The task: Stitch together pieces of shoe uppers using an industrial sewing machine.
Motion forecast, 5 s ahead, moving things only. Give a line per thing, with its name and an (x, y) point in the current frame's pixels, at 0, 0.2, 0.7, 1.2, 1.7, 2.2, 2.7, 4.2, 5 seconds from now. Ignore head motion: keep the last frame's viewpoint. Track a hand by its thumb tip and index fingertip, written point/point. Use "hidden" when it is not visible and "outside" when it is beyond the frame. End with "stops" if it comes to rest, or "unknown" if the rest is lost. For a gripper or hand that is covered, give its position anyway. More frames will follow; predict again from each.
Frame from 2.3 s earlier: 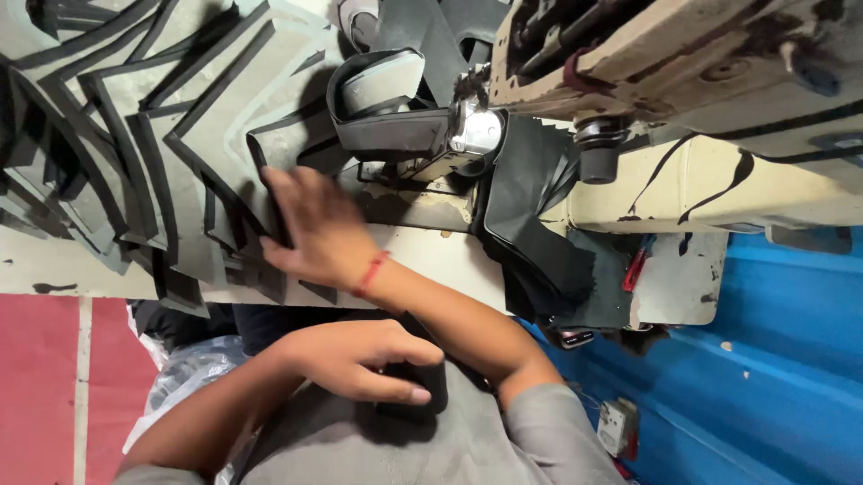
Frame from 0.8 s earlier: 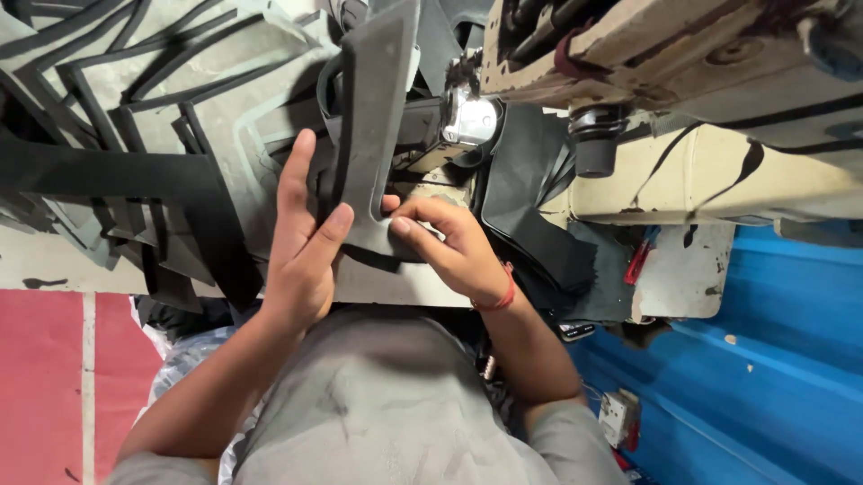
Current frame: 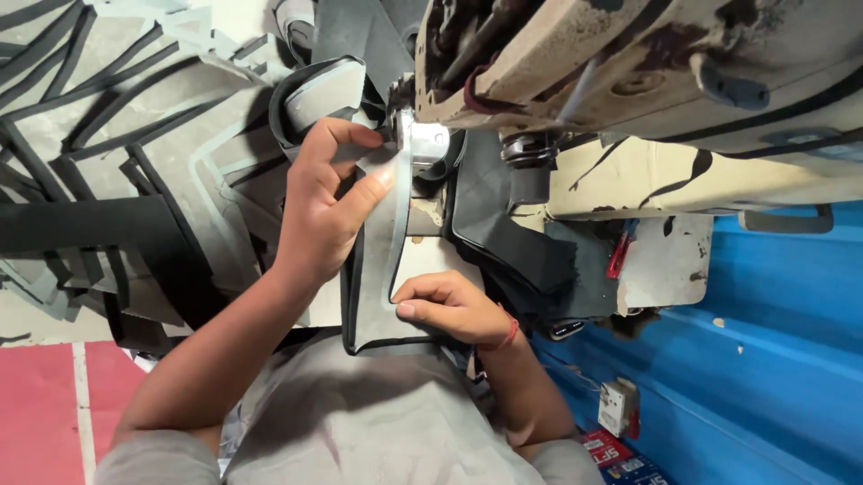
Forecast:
grey L-shaped shoe upper panel: (380, 256) (375, 248) (390, 178) (391, 124) (383, 113) (375, 59) (349, 12) (311, 77) (311, 77)
black L-shaped lining piece: (351, 290) (342, 289) (415, 275) (419, 198) hidden hidden hidden hidden hidden
black L-shaped lining piece: hidden hidden hidden hidden hidden hidden (487, 184) (464, 206) (374, 361)
left hand: (387, 177)/(375, 145) (380, 163)/(368, 135) (375, 222)/(384, 189) (377, 145)/(361, 141) (358, 195)/(355, 191) (351, 94)/(348, 108) (361, 47)/(371, 15) (392, 279)/(383, 230) (384, 381)/(389, 373)
right hand: (404, 310)/(398, 313) (400, 305)/(393, 312) (439, 238)/(437, 253) (436, 160)/(437, 174) (407, 163)/(394, 172) (401, 175)/(386, 183) (455, 216)/(469, 191) (452, 260)/(454, 253) (530, 396)/(727, 316)

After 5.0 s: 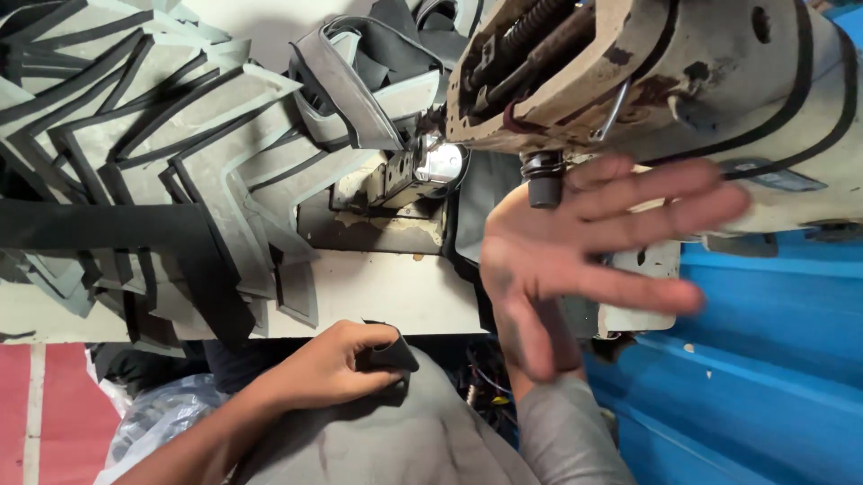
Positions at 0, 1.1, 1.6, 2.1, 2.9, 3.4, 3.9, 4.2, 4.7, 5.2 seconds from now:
grey L-shaped shoe upper panel: hidden (385, 239) (339, 241) (342, 244) (334, 210) (346, 209) (355, 256) (397, 258) (392, 243) (409, 182)
black L-shaped lining piece: (388, 358) (374, 331) (392, 280) (385, 270) (362, 221) (359, 283) (383, 318) (397, 339) (392, 326) (429, 267)
left hand: (397, 377)/(401, 370) (362, 317)/(370, 323) (324, 246)/(353, 237) (349, 273)/(364, 266) (339, 233)/(354, 221) (342, 243)/(356, 227) (329, 181)/(345, 176) (408, 192)/(403, 165) (398, 175)/(392, 151) (397, 222)/(402, 189)
right hand: (545, 372)/(710, 299) (389, 245)/(364, 223) (386, 293)/(376, 277) (546, 168)/(574, 157) (398, 280)/(396, 257) (396, 261)/(392, 239) (396, 303)/(398, 309) (410, 309)/(403, 311) (408, 299)/(401, 307) (448, 229)/(443, 242)

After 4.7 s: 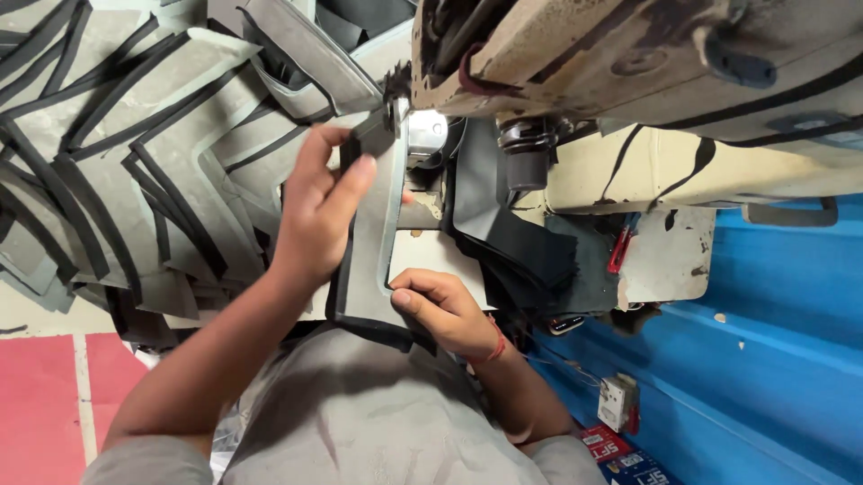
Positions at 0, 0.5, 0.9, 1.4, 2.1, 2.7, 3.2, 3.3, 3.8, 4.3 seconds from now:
grey L-shaped shoe upper panel: (374, 242) (386, 173) (394, 126) (378, 146) (377, 79) (377, 70) (375, 112) (376, 112) (381, 127) (373, 99)
black L-shaped lining piece: (378, 334) (415, 269) (420, 200) hidden hidden hidden hidden hidden hidden hidden
sewing machine reverse lever: (789, 214) (789, 214) (789, 214) (789, 214) (789, 214) (758, 225) (748, 216) (748, 216) (775, 218) (775, 218)
left hand: (371, 167)/(363, 139) (374, 221)/(381, 181) (384, 156)/(367, 154) (345, 190)/(349, 185) (353, 146)/(362, 149) (373, 125)/(382, 112) (365, 177)/(372, 133) (362, 185)/(366, 130) (376, 212)/(361, 155) (362, 197)/(369, 198)
right hand: (397, 299)/(391, 307) (434, 225)/(430, 239) (434, 167)/(437, 174) (402, 171)/(391, 179) (405, 168)/(387, 176) (684, 213)/(736, 207) (672, 211)/(727, 203) (673, 210)/(727, 204) (484, 226)/(472, 200) (377, 238)/(380, 235)

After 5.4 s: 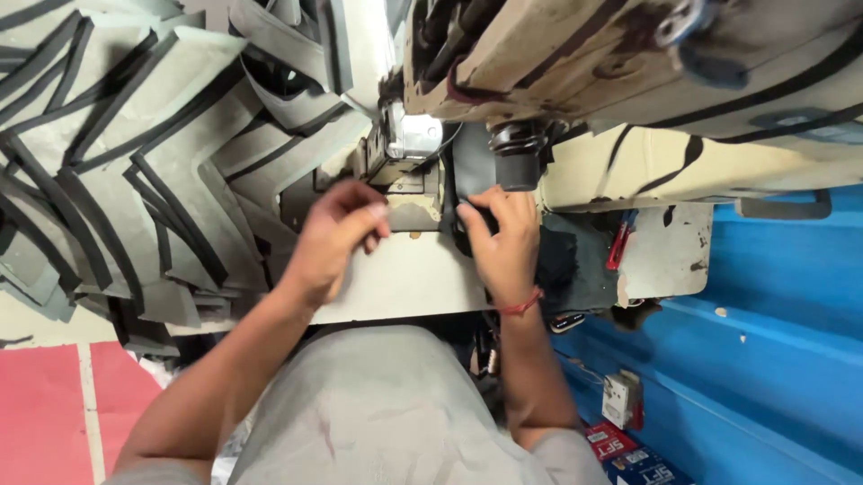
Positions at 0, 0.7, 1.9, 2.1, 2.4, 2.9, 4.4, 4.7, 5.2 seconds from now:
grey L-shaped shoe upper panel: hidden (194, 193) (315, 207) (307, 193) (318, 244) (376, 249) (381, 142) (380, 141) (375, 95)
black L-shaped lining piece: (479, 202) (401, 383) (332, 282) (332, 281) (353, 302) (386, 337) hidden hidden hidden
left hand: (378, 208)/(382, 210) (407, 400)/(393, 378) (300, 238)/(323, 221) (292, 233)/(257, 182) (278, 172)/(295, 167) (374, 178)/(367, 143) (363, 107)/(353, 108) (353, 210)/(349, 196) (347, 106)/(352, 104)
right hand: (465, 208)/(476, 201) (205, 255)/(201, 186) (364, 291)/(360, 253) (356, 250)/(343, 235) (376, 295)/(373, 298) (402, 304)/(394, 304) (394, 171)/(385, 160) (405, 174)/(391, 180) (396, 192)/(371, 187)

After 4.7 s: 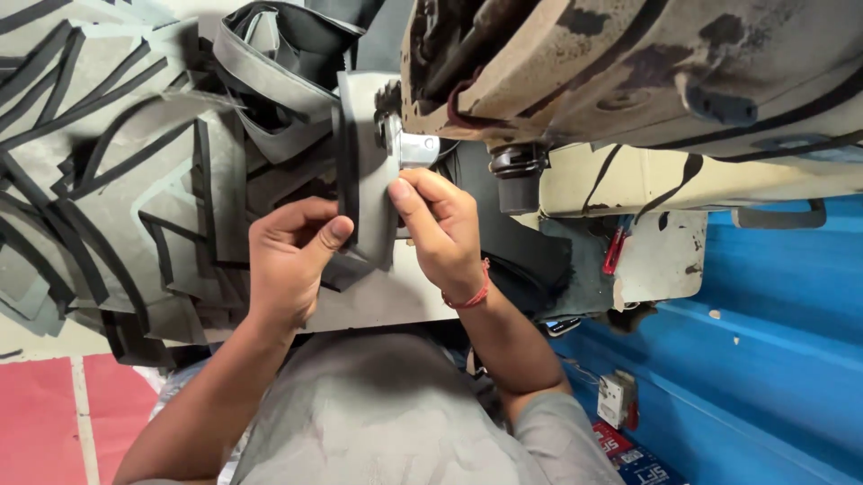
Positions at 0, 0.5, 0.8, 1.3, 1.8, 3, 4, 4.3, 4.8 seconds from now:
grey L-shaped shoe upper panel: (372, 155) (367, 110) (360, 57) (360, 74) stops
grey L-shaped shoe upper panel: hidden hidden hidden hidden hidden (306, 230) (308, 285) (335, 271) (366, 266)
black L-shaped lining piece: hidden hidden (492, 219) (492, 219) (491, 237) (344, 250) (343, 331) (369, 351) (383, 347)
left hand: (346, 225)/(342, 210) (339, 122)/(344, 120) (331, 64)/(333, 65) (364, 210)/(364, 195) (370, 259)/(373, 243) (297, 236)/(329, 227) (295, 255)/(289, 206) (307, 191)/(324, 184) (363, 188)/(356, 157)
right hand: (398, 189)/(384, 194) (390, 207)/(364, 203) (398, 293)/(402, 294) (475, 239)/(479, 228) (480, 243)/(484, 234) (373, 305)/(353, 278) (354, 291)/(358, 292) (387, 313)/(388, 319) (392, 312)/(390, 320)

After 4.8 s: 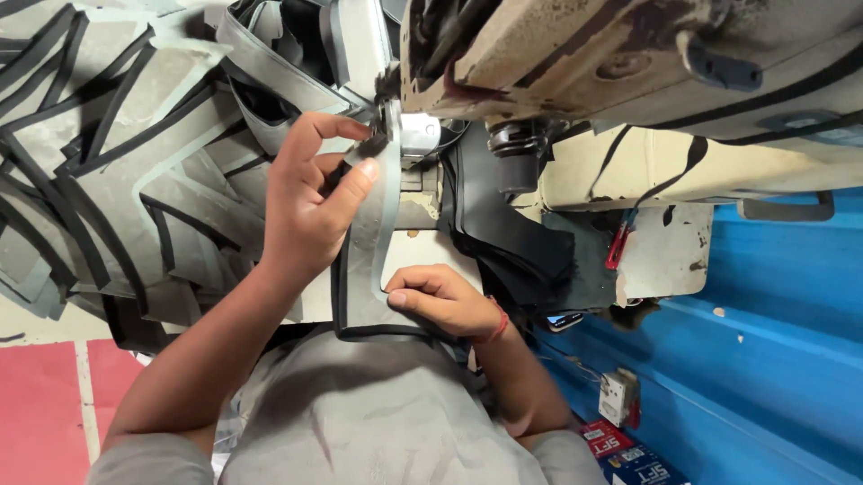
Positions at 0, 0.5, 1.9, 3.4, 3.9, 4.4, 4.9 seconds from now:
grey L-shaped shoe upper panel: (367, 249) (373, 201) (369, 96) (330, 86) stops
black L-shaped lining piece: (384, 331) (396, 301) hidden hidden hidden hidden hidden
grey L-shaped shoe upper panel: hidden hidden hidden (130, 208) (331, 217) (297, 211) (303, 225)
black L-shaped lining piece: hidden hidden hidden (396, 396) (357, 395) (327, 219) (323, 284)
left hand: (365, 171)/(357, 139) (367, 200)/(374, 171) (337, 142)/(353, 126) (386, 417)/(381, 399) (376, 375)/(367, 370) (261, 233)/(305, 220) (293, 246)/(312, 223)
right hand: (394, 298)/(392, 308) (415, 262)/(413, 280) (396, 163)/(392, 186) (137, 335)/(113, 291) (370, 254)/(366, 231) (365, 293)/(347, 264) (366, 292)/(351, 263)

